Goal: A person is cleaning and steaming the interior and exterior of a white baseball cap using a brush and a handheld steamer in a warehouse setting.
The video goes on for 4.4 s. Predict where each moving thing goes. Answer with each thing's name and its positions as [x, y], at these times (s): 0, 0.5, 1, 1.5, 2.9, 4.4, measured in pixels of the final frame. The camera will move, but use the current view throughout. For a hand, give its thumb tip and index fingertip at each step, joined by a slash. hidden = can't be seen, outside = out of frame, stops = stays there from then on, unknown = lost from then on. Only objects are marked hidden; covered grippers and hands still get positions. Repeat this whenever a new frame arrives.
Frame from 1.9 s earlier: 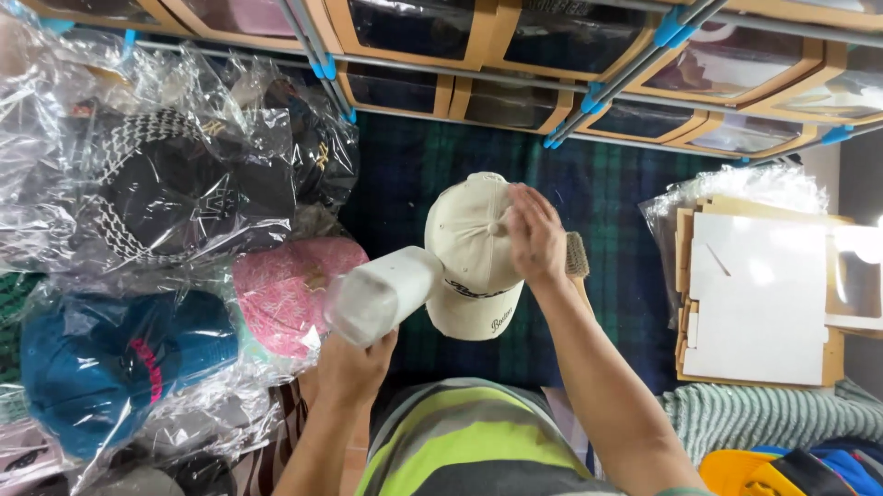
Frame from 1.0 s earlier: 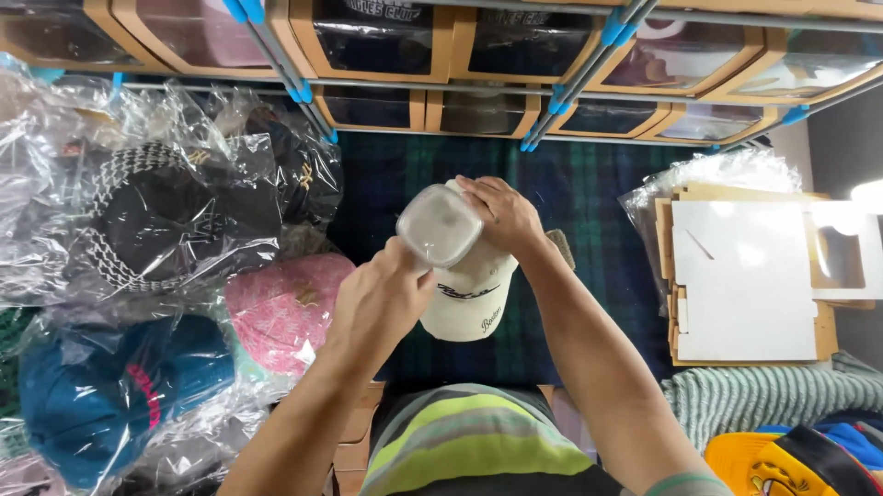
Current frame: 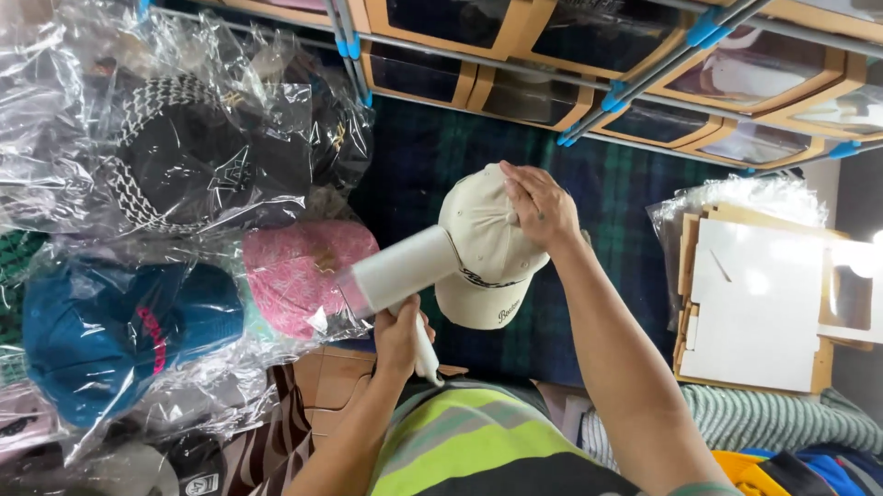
white baseball cap: [488, 248] [488, 245] [509, 232] [493, 247] [498, 243] [497, 241]
white handheld steamer: [400, 273] [390, 267] [481, 294] [541, 329] [506, 347] [587, 315]
left hand: [416, 298]/[416, 306] [403, 294]/[400, 306] [498, 341]/[482, 302] [517, 177]/[520, 151] [517, 169]/[520, 165] [519, 163]/[515, 164]
right hand: [510, 183]/[503, 167] [512, 180]/[505, 165] [477, 357]/[486, 324] [532, 370]/[527, 366] [526, 369]/[529, 353] [562, 337]/[547, 343]

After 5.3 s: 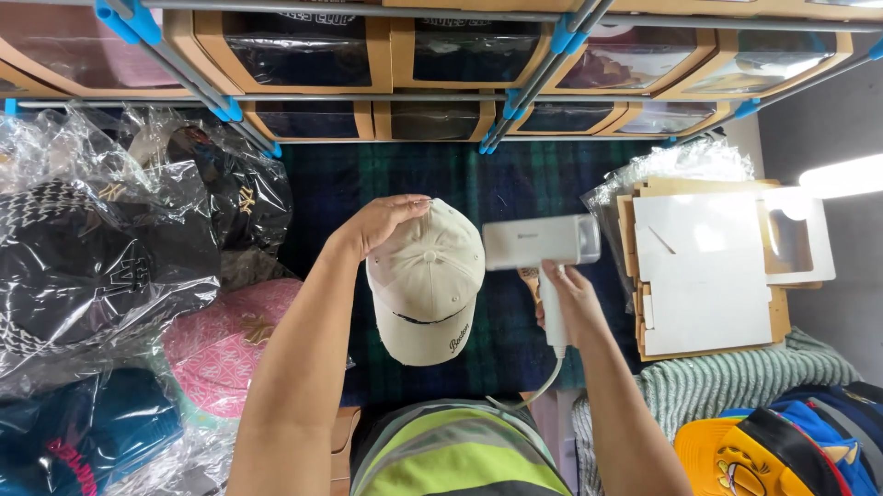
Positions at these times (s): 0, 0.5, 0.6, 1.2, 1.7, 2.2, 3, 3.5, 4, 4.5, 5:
white handheld steamer: [541, 244] [508, 238] [482, 203] [460, 206] [483, 223] [520, 211] [529, 234] [536, 237] [538, 250] [543, 251] [521, 230]
left hand: [425, 206]/[427, 198] [413, 207]/[413, 205] [404, 210]/[409, 207] [398, 206]/[406, 208] [395, 207]/[403, 205] stops
right hand: [544, 260]/[541, 274] [500, 267]/[531, 292] [467, 237]/[503, 232] [476, 256]/[499, 225] [494, 271]/[522, 251] [536, 225]/[536, 242] [545, 244]/[539, 261] [546, 256]/[541, 266] [549, 264]/[539, 276] [553, 270]/[549, 279] [533, 237]/[532, 255]

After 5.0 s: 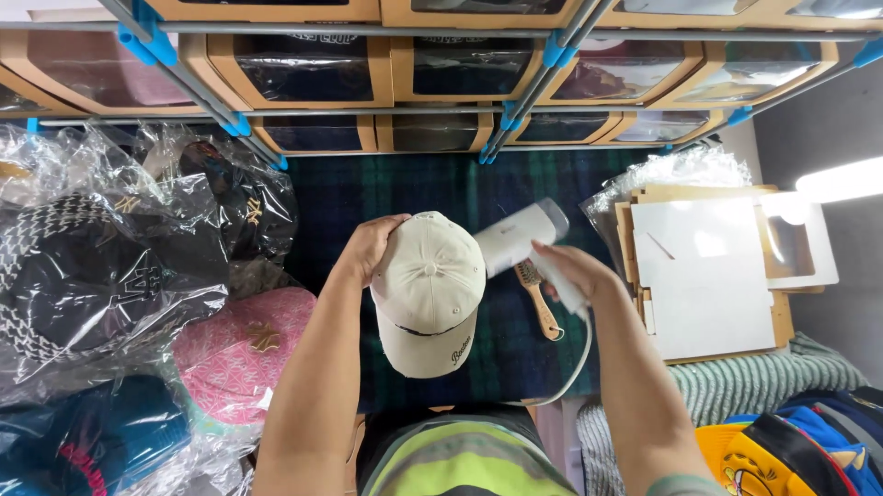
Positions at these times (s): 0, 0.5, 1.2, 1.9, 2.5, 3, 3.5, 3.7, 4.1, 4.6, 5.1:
white baseball cap: [428, 292] [424, 304] [416, 311] [421, 303] [425, 308] [424, 309] [425, 301] [422, 298] [419, 321] [421, 313] [418, 312]
white handheld steamer: [520, 238] [471, 216] [474, 233] [514, 243] [486, 247] [475, 212] [520, 265] [515, 264] [542, 274] [488, 254] [483, 242]
left hand: [397, 218]/[404, 211] [400, 220]/[406, 214] [374, 229]/[388, 225] [390, 349]/[393, 344] [427, 213]/[437, 216] [427, 214]/[422, 220] [394, 334]/[379, 316] [390, 338]/[394, 332] [429, 268]/[421, 239] [445, 212]/[444, 216] [445, 214]/[443, 220]
right hand: [532, 245]/[532, 263] [465, 260]/[494, 243] [463, 276]/[498, 253] [508, 285]/[527, 260] [485, 289]/[515, 267] [475, 256]/[504, 235] [518, 305]/[535, 290] [513, 300]/[533, 287] [535, 309]/[553, 304] [489, 302]/[519, 280] [478, 285]/[507, 263]

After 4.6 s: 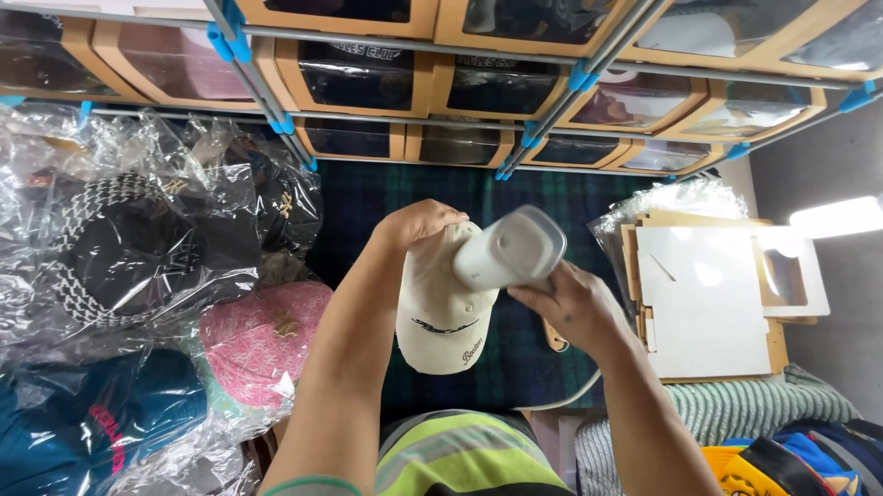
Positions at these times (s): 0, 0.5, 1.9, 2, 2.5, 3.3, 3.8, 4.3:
white handheld steamer: [509, 249] [506, 236] [547, 290] [478, 281] [418, 229] [432, 213] [352, 260] [334, 289]
left hand: [467, 214]/[463, 220] [467, 215]/[463, 222] [515, 367]/[500, 310] [521, 340]/[482, 291] [411, 281]/[388, 257] [432, 254]/[407, 235] [356, 309]/[346, 275] [347, 305]/[338, 315]
right hand: [507, 292]/[536, 275] [501, 273]/[526, 258] [524, 333]/[526, 334] [480, 327]/[485, 319] [446, 276]/[463, 219] [452, 279]/[468, 222] [452, 278]/[470, 218] [450, 269]/[458, 222]

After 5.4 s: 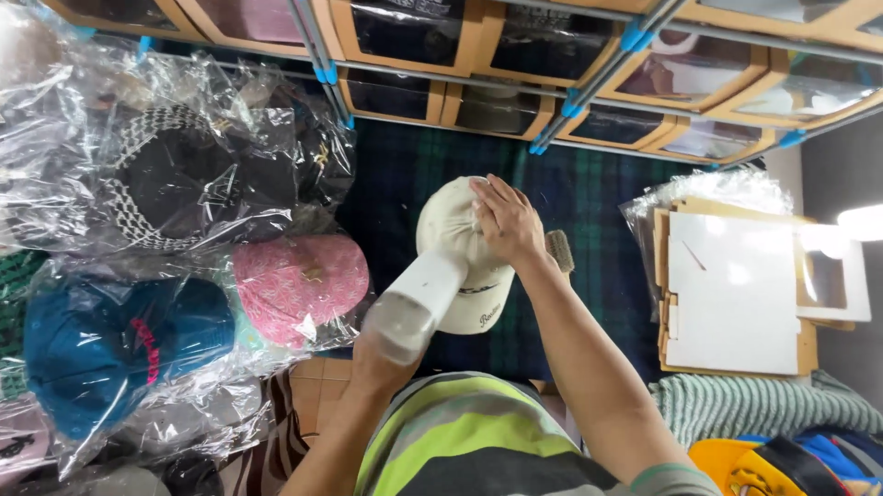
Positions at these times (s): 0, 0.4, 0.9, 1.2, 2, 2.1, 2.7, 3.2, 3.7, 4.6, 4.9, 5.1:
white handheld steamer: [414, 306] [435, 280] [415, 321] [450, 277] [515, 275] [537, 267] [529, 269] [548, 328] [508, 341] [436, 317] [554, 315] [552, 305]
left hand: [419, 328]/[400, 299] [425, 294]/[419, 295] [419, 316]/[414, 322] [432, 310]/[424, 314] [519, 351]/[498, 291] [518, 347]/[523, 306] [482, 205]/[490, 191] [442, 172]/[445, 157] [419, 298]/[427, 293] [401, 284]/[424, 300] [421, 298]/[426, 298] [420, 296]/[426, 297]
right hand: [482, 206]/[474, 185] [478, 201]/[471, 182] [479, 199]/[469, 181] [475, 201]/[469, 181] [504, 338]/[507, 311] [530, 332]/[532, 309] [528, 313]/[537, 311] [554, 365]/[556, 370] [532, 371]/[535, 361] [458, 350]/[469, 320] [563, 350]/[583, 333] [567, 336]/[578, 339]

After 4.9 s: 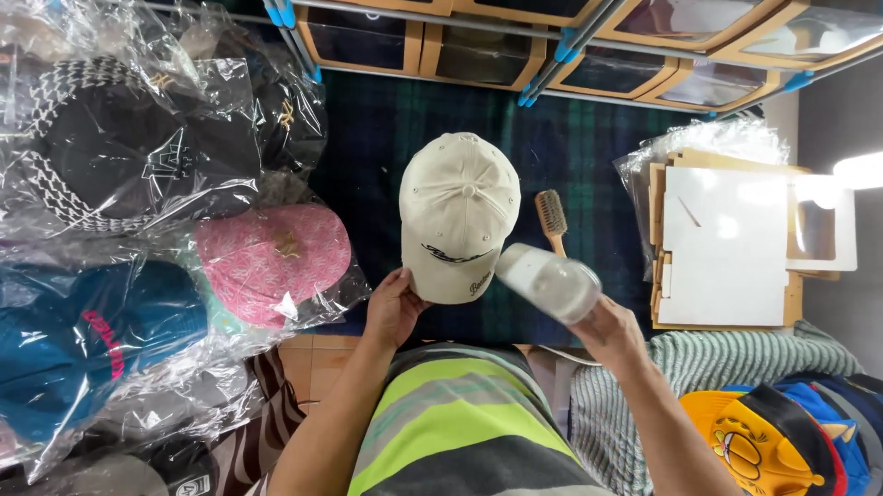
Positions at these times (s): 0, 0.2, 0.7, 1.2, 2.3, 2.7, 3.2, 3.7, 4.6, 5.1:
white baseball cap: [457, 218] [457, 215] [458, 211] [458, 208] [470, 193] [470, 193] [470, 193] [472, 187] [471, 186] [474, 175]
white handheld steamer: [549, 284] [546, 273] [419, 289] [385, 273] [473, 288] [342, 182] [334, 165] stops
wooden-handled brush: [553, 225] [553, 225] [553, 225] [553, 225] [553, 225] [553, 225] [553, 225] [553, 225] [553, 225] [576, 196]
left hand: [407, 269]/[412, 269] [405, 267]/[412, 267] [393, 272]/[403, 270] [370, 261]/[409, 264] [482, 379]/[486, 356] [348, 232]/[324, 207] [360, 201]/[327, 193] [395, 164]/[413, 158] [421, 127]/[441, 140] [464, 124]/[466, 134]
right hand: [557, 319]/[578, 300] [561, 304]/[573, 305] [439, 322]/[452, 290] [411, 307]/[429, 276] [474, 356]/[501, 309] [452, 277]/[450, 260] [525, 254]/[521, 246] [522, 185]/[505, 183] [537, 175]/[525, 178] [563, 246]/[573, 238]

